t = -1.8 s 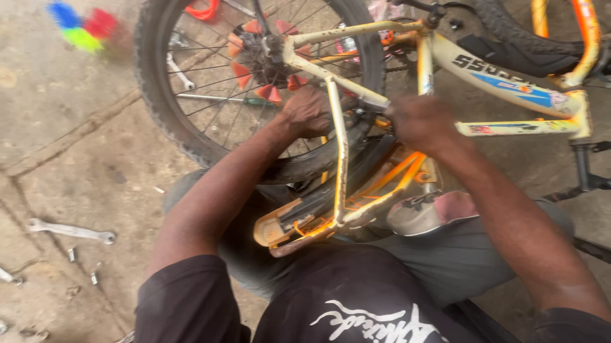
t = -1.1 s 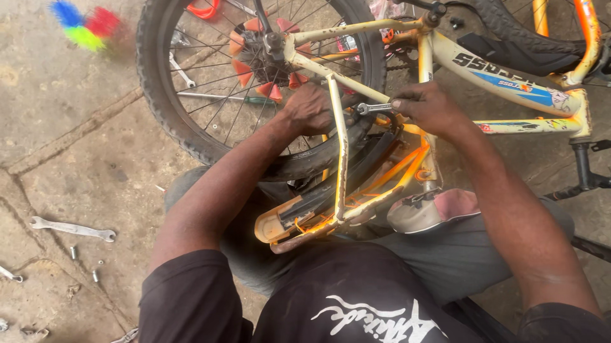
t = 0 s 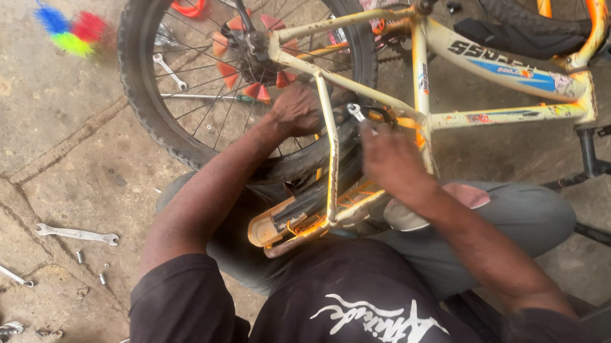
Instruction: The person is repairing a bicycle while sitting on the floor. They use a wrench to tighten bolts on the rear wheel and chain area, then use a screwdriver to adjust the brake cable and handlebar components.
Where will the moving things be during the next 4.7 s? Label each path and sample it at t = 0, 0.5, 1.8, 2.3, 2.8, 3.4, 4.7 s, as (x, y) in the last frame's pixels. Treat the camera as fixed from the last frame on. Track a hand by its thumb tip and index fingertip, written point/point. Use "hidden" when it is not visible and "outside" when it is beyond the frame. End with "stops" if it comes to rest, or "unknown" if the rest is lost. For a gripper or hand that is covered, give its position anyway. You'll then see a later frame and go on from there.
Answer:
small silver wrench: (364, 121) (386, 116) (367, 110) (400, 94) (364, 96) (363, 112) (356, 97)
left hand: (340, 120)/(330, 103) (328, 116)/(328, 101) (340, 115)/(343, 90) (311, 78)/(309, 74) (344, 107)/(332, 89) (335, 110)/(333, 106) (360, 106)/(340, 103)
right hand: (374, 148)/(368, 125) (396, 132)/(397, 112) (376, 115)/(380, 108) (405, 103)/(403, 99) (376, 92)/(376, 86) (369, 119)/(361, 108) (364, 95)/(360, 88)

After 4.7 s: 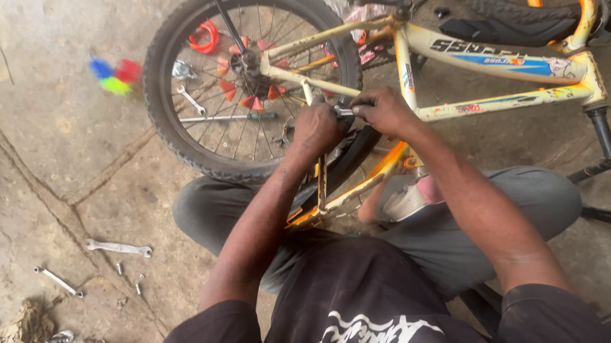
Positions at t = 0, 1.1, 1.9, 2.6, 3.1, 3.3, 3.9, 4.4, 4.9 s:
small silver wrench: (349, 111) (347, 114) (359, 112) (360, 103) (363, 93) (413, 102) (427, 83) stops
left hand: (351, 119)/(335, 118) (336, 126)/(328, 124) (312, 115)/(305, 98) (333, 126)/(328, 111) (260, 77)/(246, 67) (241, 73)/(225, 78) (295, 87)/(293, 78) (333, 83)/(325, 68) (335, 88)/(321, 67)
right hand: (356, 109)/(353, 103) (358, 106)/(352, 101) (368, 122)/(367, 115) (362, 109)/(378, 101) (363, 93)/(380, 90) (406, 104)/(425, 102) (426, 84)/(438, 85) stops

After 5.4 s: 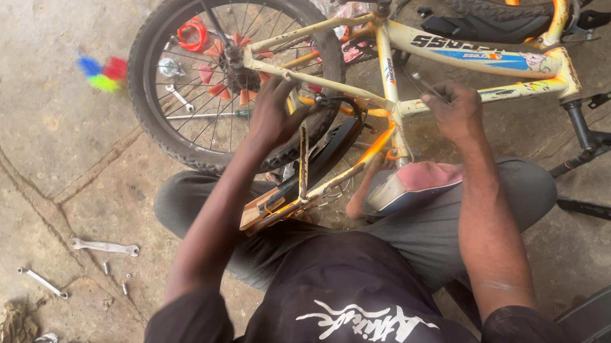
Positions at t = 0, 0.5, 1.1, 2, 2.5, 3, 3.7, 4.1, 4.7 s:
cream and orange children's bicycle: (387, 67) (387, 92) (393, 107) (302, 130) (206, 73) (201, 21) (220, 25) (229, 45) (169, 20)
left hand: (313, 108)/(298, 83) (277, 242)/(261, 222) (282, 251)/(255, 244) outside outside (52, 125)/(72, 89) (92, 132)/(120, 109) (189, 124)/(158, 109) (166, 131)/(152, 103)
right hand: (424, 94)/(432, 95) (512, 107)/(511, 115) (522, 95)/(502, 83) outside unknown

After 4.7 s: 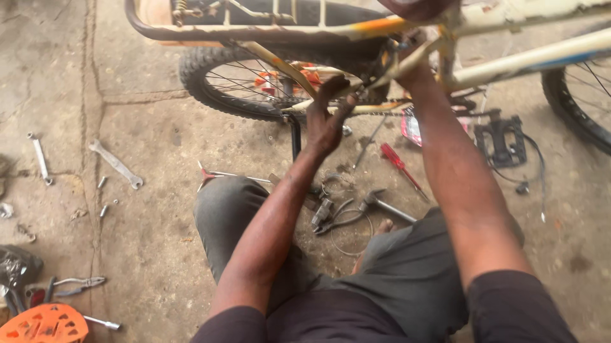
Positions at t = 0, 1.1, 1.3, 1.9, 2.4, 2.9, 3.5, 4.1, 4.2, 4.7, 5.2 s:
left hand: (354, 102)/(340, 78) (360, 70)/(369, 82) (358, 70)/(369, 72) (341, 79)/(340, 74) (343, 79)/(327, 62) (325, 69)/(313, 54) (303, 74)/(313, 57) (308, 69)/(319, 56) (307, 69)/(314, 55) (310, 56)/(327, 72) (323, 63)/(335, 66)

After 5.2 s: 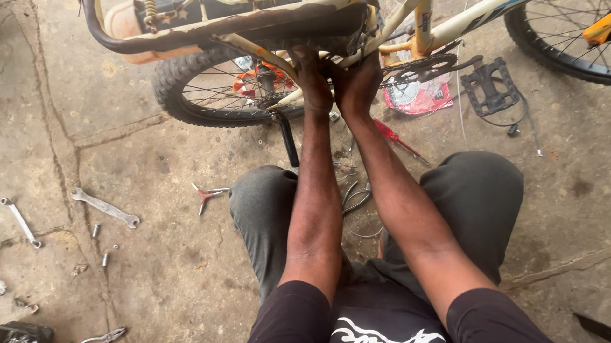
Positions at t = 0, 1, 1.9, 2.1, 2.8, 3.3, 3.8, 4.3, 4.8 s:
small silver wrench: hidden hidden (370, 143) (403, 152) (403, 155) stops
left hand: (298, 51)/(310, 53) (309, 48)/(300, 32) (314, 69)/(294, 52) (333, 71)/(310, 52) (331, 69)/(318, 48) (343, 70)/(318, 49) (343, 71)/(328, 55) (332, 81)/(316, 52) (348, 80)/(336, 54)
right hand: (324, 59)/(347, 45) (326, 54)/(345, 44) (363, 147)/(364, 143) (397, 159)/(398, 155) (376, 124)/(387, 113) (335, 49)/(362, 45) (334, 45)/(362, 39) (356, 90)/(358, 84) (456, 149)/(466, 155)

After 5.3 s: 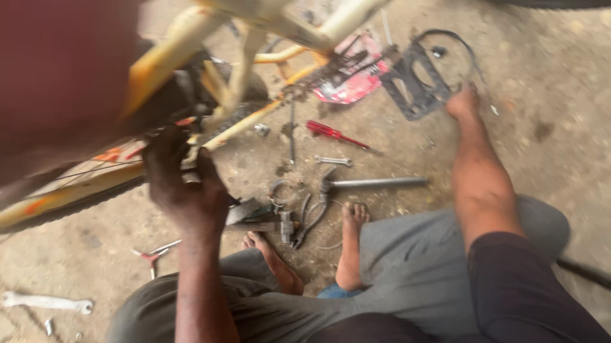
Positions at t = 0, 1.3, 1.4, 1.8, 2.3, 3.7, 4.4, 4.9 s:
small black brake pad: (438, 51) (300, 155) (295, 153) (295, 159) (304, 152) (291, 154) (256, 89) (254, 103)
left hand: (202, 147)/(182, 132) (273, 205)/(271, 192) (270, 200)/(267, 190) (265, 198)/(262, 189) (267, 186)/(269, 180) (265, 185)/(263, 178) (147, 151)/(145, 140) (158, 123)/(171, 120)
right hand: (441, 90)/(466, 72) (279, 187)/(278, 187) (277, 193)/(274, 185) (282, 184)/(279, 184) (292, 175)/(290, 176) (284, 190)/(278, 182) (238, 117)/(234, 115) (220, 103)/(225, 113)

